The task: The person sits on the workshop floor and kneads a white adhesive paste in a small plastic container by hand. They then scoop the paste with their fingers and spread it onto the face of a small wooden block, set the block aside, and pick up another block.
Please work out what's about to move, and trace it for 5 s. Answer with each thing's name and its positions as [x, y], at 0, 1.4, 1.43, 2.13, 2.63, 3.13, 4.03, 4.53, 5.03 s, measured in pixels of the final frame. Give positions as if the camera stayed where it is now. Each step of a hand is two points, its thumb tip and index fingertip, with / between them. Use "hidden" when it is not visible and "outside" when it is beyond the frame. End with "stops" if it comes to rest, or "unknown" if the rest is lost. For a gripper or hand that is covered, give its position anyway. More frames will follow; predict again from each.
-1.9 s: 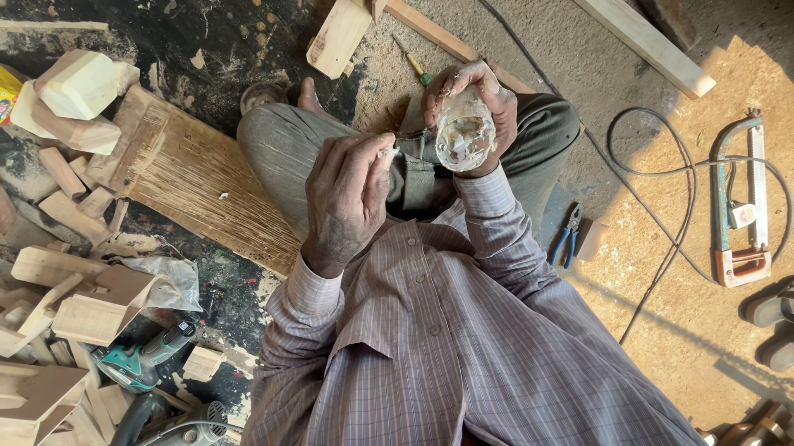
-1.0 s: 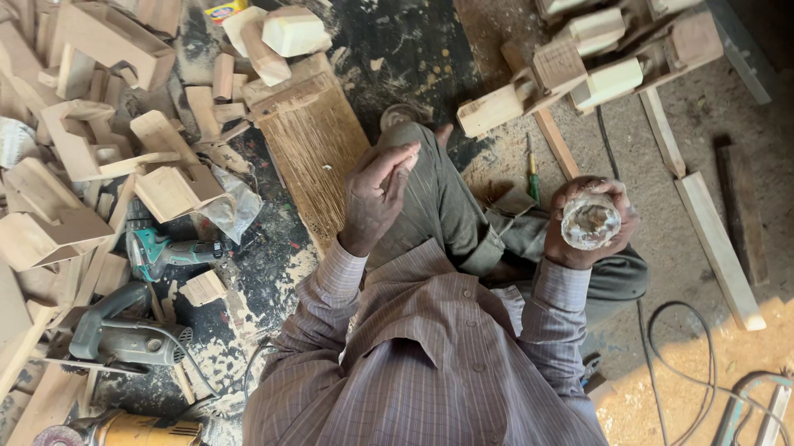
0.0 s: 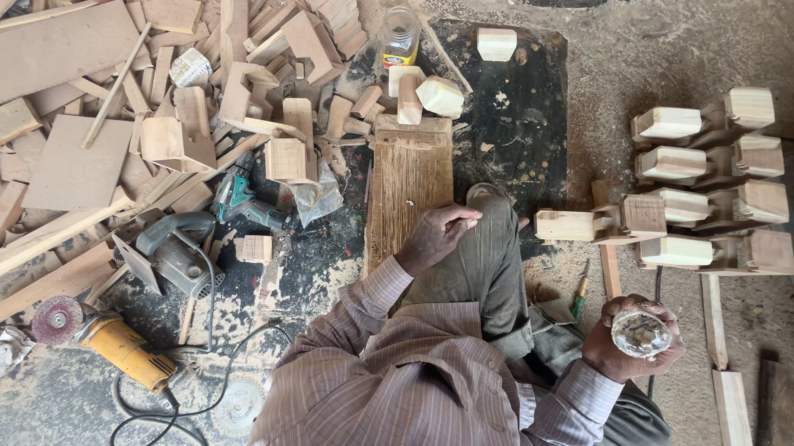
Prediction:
small clear plastic cup: [640, 333] [641, 333] [640, 335] [642, 350] [637, 341] [634, 348] [641, 348] [629, 322] [625, 308]
left hand: [470, 217]/[479, 212] [453, 208]/[454, 203] [452, 208]/[456, 201] [454, 197]/[448, 203] [428, 127]/[421, 111] unknown
right hand: [681, 325]/[650, 308] [682, 331]/[657, 315] [682, 332]/[656, 315] [687, 348]/[655, 323] [685, 342]/[651, 316] [682, 343]/[653, 318] [684, 343]/[653, 321] [685, 330]/[650, 299] [578, 312]/[650, 300]

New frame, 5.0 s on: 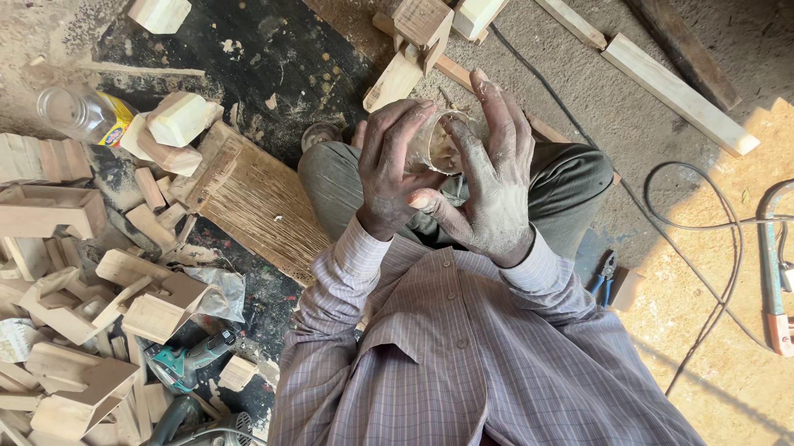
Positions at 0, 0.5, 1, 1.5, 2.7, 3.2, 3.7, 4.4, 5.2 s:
small clear plastic cup: [444, 142] [441, 141] [445, 143] [444, 144] [436, 153] [439, 155] [440, 150] [438, 153] [430, 158]
left hand: [465, 162]/[426, 105] [450, 177]/[418, 109] [451, 163]/[421, 110] [434, 166]/[420, 111] [420, 176]/[416, 121] [424, 170]/[418, 123] [425, 175]/[412, 110] [433, 184]/[410, 121] [410, 203]/[404, 124]
right hand: [410, 202]/[449, 118] [410, 188]/[456, 140] [414, 178]/[437, 126] [414, 177]/[444, 131] [405, 184]/[443, 136] [410, 180]/[446, 134] [409, 181]/[454, 142] [408, 192]/[443, 163] [397, 204]/[434, 158]

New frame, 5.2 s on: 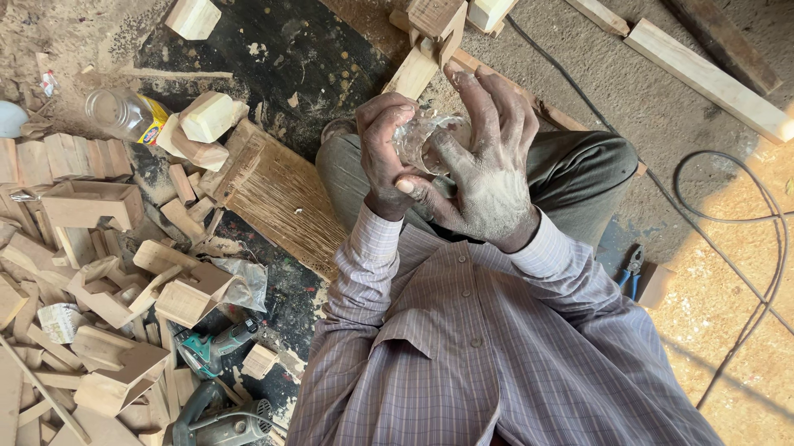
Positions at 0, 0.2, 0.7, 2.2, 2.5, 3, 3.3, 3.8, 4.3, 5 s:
small clear plastic cup: [431, 142] [425, 146] [421, 149] [422, 153] [425, 157] [420, 156] [436, 159] [435, 163] [406, 153] [394, 163]
small white scrap of dried glue: hidden hidden hidden hidden hidden hidden hidden hidden [480, 147] [475, 121]
left hand: [410, 187]/[405, 109] [420, 182]/[401, 111] [445, 164]/[396, 112] [446, 168]/[403, 120] [460, 164]/[407, 125] [449, 169]/[399, 123] [461, 163]/[422, 131] [457, 178]/[416, 128] [424, 151]/[368, 114] [414, 162]/[362, 130]
right hand: [398, 188]/[436, 143] [392, 193]/[431, 139] [394, 203]/[426, 144] [431, 180]/[424, 153] [433, 176]/[416, 158] [436, 177]/[439, 153] [424, 174]/[423, 144] [425, 172]/[427, 152] [490, 146]/[484, 138] [477, 130]/[489, 116]

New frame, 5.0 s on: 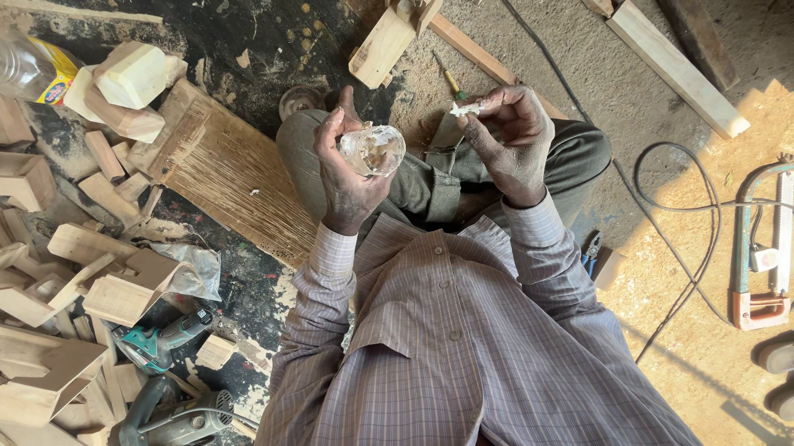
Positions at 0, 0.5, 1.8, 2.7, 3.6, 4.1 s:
small clear plastic cup: [372, 150] [370, 151] [368, 162] [382, 167] [299, 167] [276, 203]
small white scrap of dried glue: [465, 109] [456, 109] [469, 131] [458, 133] [470, 127] hidden
left hand: [393, 148]/[338, 112] [399, 148]/[340, 116] [404, 161]/[352, 128] [407, 161]/[368, 134] [327, 155]/[273, 146] [294, 195]/[248, 188]
right hand: [467, 119]/[480, 105] [462, 115]/[466, 104] [485, 112]/[472, 123] [479, 114]/[462, 122] [486, 109]/[471, 98] [444, 123]/[441, 99]

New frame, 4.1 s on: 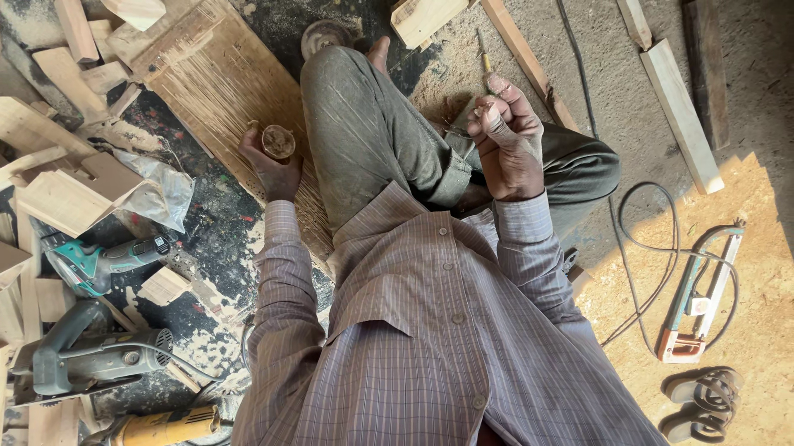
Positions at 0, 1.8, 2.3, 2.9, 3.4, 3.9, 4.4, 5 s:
small clear plastic cup: [277, 142] [267, 137] [265, 138] [388, 120] [486, 155] [506, 168] [497, 169] [488, 178]
left hand: [294, 140]/[247, 117] outside [294, 134]/[259, 114] [398, 114]/[372, 65] [480, 193]/[467, 166] [495, 145]/[496, 142] [492, 156]/[495, 159] [484, 172]/[480, 168]
right hand: [489, 106]/[492, 80] [463, 114]/[452, 104] [449, 120]/[439, 106] [460, 112]/[439, 60] [517, 98]/[445, 100] [456, 160]/[461, 110] [473, 137]/[455, 114] [454, 173]/[450, 127]

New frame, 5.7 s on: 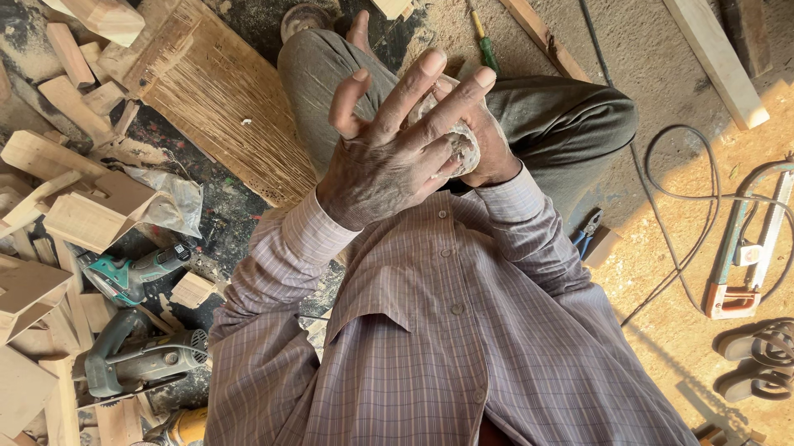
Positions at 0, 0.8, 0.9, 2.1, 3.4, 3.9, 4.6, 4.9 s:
small clear plastic cup: [457, 146] [452, 121] [457, 117] [481, 123] [481, 140] [485, 144] [478, 139] [473, 143]
left hand: [457, 148]/[445, 137] [446, 94]/[454, 69] [466, 109]/[457, 112] [466, 135]/[458, 113] [487, 196]/[459, 149] [476, 216]/[466, 151] [479, 177]/[459, 144] [469, 174]/[451, 163]
right hand: [435, 117]/[414, 84] [466, 71]/[435, 68] [475, 66]/[441, 63] [502, 72]/[462, 61] [485, 90]/[457, 92] [471, 104]/[458, 86] stops

